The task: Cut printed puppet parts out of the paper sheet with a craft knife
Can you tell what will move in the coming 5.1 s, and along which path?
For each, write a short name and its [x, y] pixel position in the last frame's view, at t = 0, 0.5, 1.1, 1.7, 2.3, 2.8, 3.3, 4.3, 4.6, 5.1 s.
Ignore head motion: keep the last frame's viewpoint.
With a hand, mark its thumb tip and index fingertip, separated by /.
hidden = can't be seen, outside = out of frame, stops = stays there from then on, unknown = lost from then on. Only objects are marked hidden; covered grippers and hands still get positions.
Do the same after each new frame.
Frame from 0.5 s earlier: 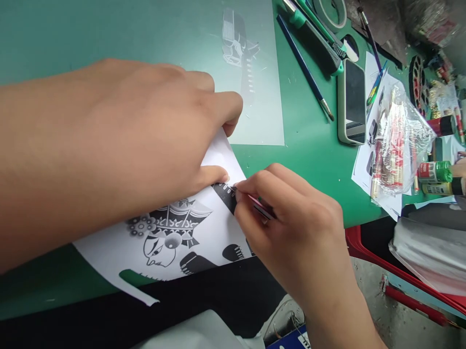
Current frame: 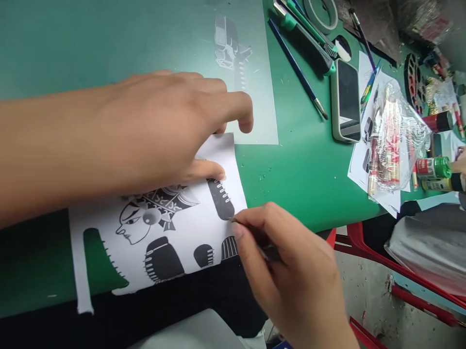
white paper sheet with printed puppet parts: [171, 219] [170, 220] [170, 219] [171, 220] [170, 220] [171, 219] [170, 220] [188, 227] [193, 229] [193, 229]
thin pink craft knife: [268, 242] [273, 180] [272, 180] [274, 181] [273, 184] [274, 183] [273, 185] [265, 206] [262, 205] [261, 205]
left hand: [222, 163]/[230, 132] [220, 171]/[229, 141] [230, 162]/[233, 145] [229, 167]/[235, 148] [229, 168]/[232, 146] stops
right hand: [249, 222]/[238, 230] [244, 187]/[233, 193] [246, 184]/[234, 192] [254, 186]/[234, 195] [250, 186]/[238, 200] [249, 187]/[238, 200] [252, 190]/[240, 202] stops

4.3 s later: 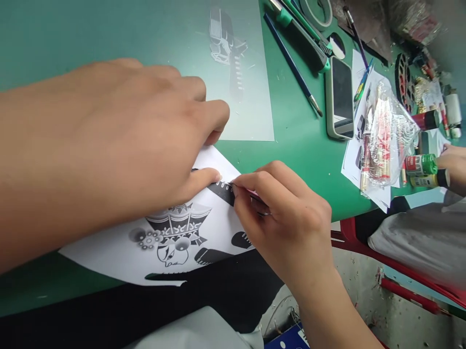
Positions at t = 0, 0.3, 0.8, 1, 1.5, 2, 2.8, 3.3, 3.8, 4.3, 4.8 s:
white paper sheet with printed puppet parts: [183, 223] [188, 225] [189, 225] [188, 225] [189, 225] [188, 225] [170, 211] [156, 221] stops
thin pink craft knife: [261, 202] [257, 200] [256, 200] [258, 202] [257, 203] [260, 202] [271, 201] [267, 183] [266, 177] [265, 177] [268, 181]
right hand: [248, 185]/[237, 199] [244, 184]/[234, 199] [245, 187]/[234, 200] [244, 186]/[234, 200] [246, 189]/[237, 201] [249, 190]/[239, 203] [250, 196]/[244, 205] [242, 183]/[233, 199] [238, 186]/[224, 191] [237, 184]/[224, 191] [241, 190]/[224, 196]

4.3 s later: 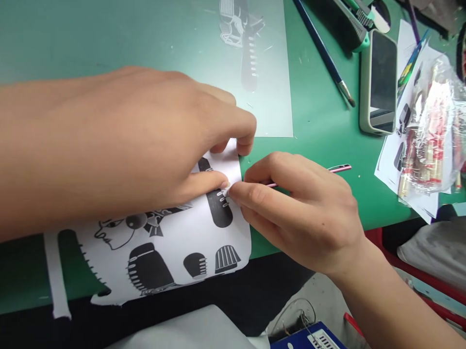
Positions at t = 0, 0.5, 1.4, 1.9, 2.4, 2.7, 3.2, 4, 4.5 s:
white paper sheet with printed puppet parts: [159, 225] [160, 225] [161, 226] [164, 226] [196, 236] stops
thin pink craft knife: [280, 182] [284, 187] [285, 192] [297, 205] [280, 213] [272, 210] [272, 208] [288, 206] [292, 207]
left hand: [224, 168]/[220, 158] [222, 169]/[224, 156] [224, 168]/[226, 152] [226, 171]/[219, 149] [217, 175]/[188, 149] [208, 171]/[203, 142] [215, 173]/[202, 145] [218, 169]/[212, 136] [228, 176]/[224, 143]
right hand: [247, 190]/[233, 196] [251, 197]/[232, 202] [250, 201]/[234, 204] [272, 192]/[262, 210] [262, 194]/[250, 205] [255, 190]/[243, 201] [258, 191]/[243, 204] [263, 193]/[246, 207] [264, 195]/[252, 212]

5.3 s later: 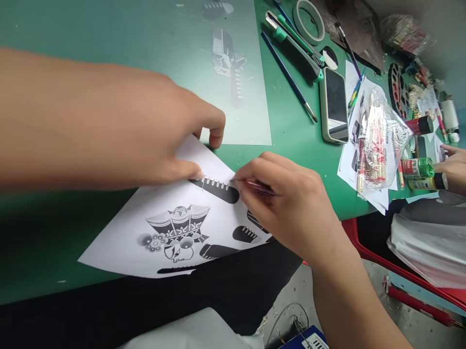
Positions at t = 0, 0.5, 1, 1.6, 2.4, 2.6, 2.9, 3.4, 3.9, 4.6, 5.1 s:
white paper sheet with printed puppet parts: [176, 219] [164, 215] [164, 213] [164, 216] [166, 215] [167, 215] [165, 216] [167, 216] [170, 217] [200, 211] [200, 212]
thin pink craft knife: [264, 189] [261, 203] [265, 182] [266, 183] [270, 183] [269, 186] [268, 186] [269, 188] [272, 197] [271, 156] [279, 156]
right hand: [249, 183]/[241, 192] [237, 196]/[230, 209] [242, 188]/[234, 202] [244, 191]/[231, 201] [248, 189]/[239, 204] [247, 190]/[238, 205] [242, 193]/[234, 204] [247, 193]/[234, 203] [259, 189]/[250, 201] [257, 146]/[249, 154] [266, 145]/[256, 154]

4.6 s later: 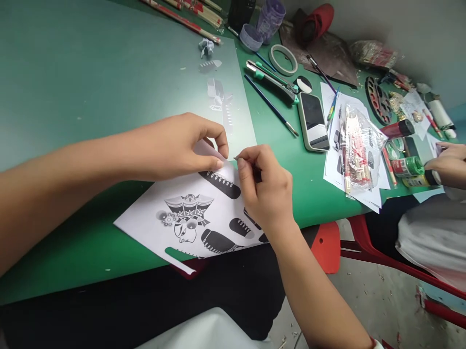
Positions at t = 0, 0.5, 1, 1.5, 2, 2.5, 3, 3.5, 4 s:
white paper sheet with printed puppet parts: [205, 213] [206, 214] [212, 209] [196, 218] [215, 220] [219, 216] stops
thin pink craft knife: [255, 169] [260, 168] [267, 164] [253, 176] [241, 173] [240, 170] [241, 167] stops
left hand: [221, 164]/[218, 163] [216, 172]/[224, 161] [210, 152]/[202, 152] [197, 163]/[194, 167] [179, 172]/[177, 176] [193, 174]/[179, 166] [194, 173]/[185, 165] [213, 173]/[206, 163] [195, 176]/[184, 166]
right hand: [244, 163]/[239, 168] [250, 161]/[244, 168] [251, 159]/[244, 165] [242, 166]/[232, 172] [223, 162]/[215, 170] [219, 170]/[214, 179] [220, 174]/[216, 181] [223, 175]/[215, 180] [225, 174]/[217, 180]

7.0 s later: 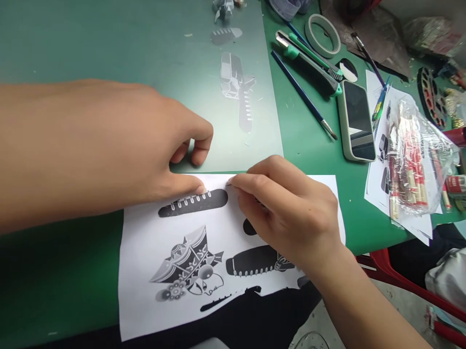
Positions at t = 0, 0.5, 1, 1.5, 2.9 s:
thin pink craft knife: [271, 193] [272, 183] [274, 185] [275, 188] [256, 211]
left hand: [198, 178]/[180, 159] [199, 173]/[194, 151] [207, 179]/[204, 158] [193, 179]/[176, 160] [201, 183]/[190, 159]
right hand: [251, 183]/[235, 191] [240, 186]/[229, 196] [242, 186]/[228, 196] [242, 187]/[232, 198] [243, 192]/[230, 190]

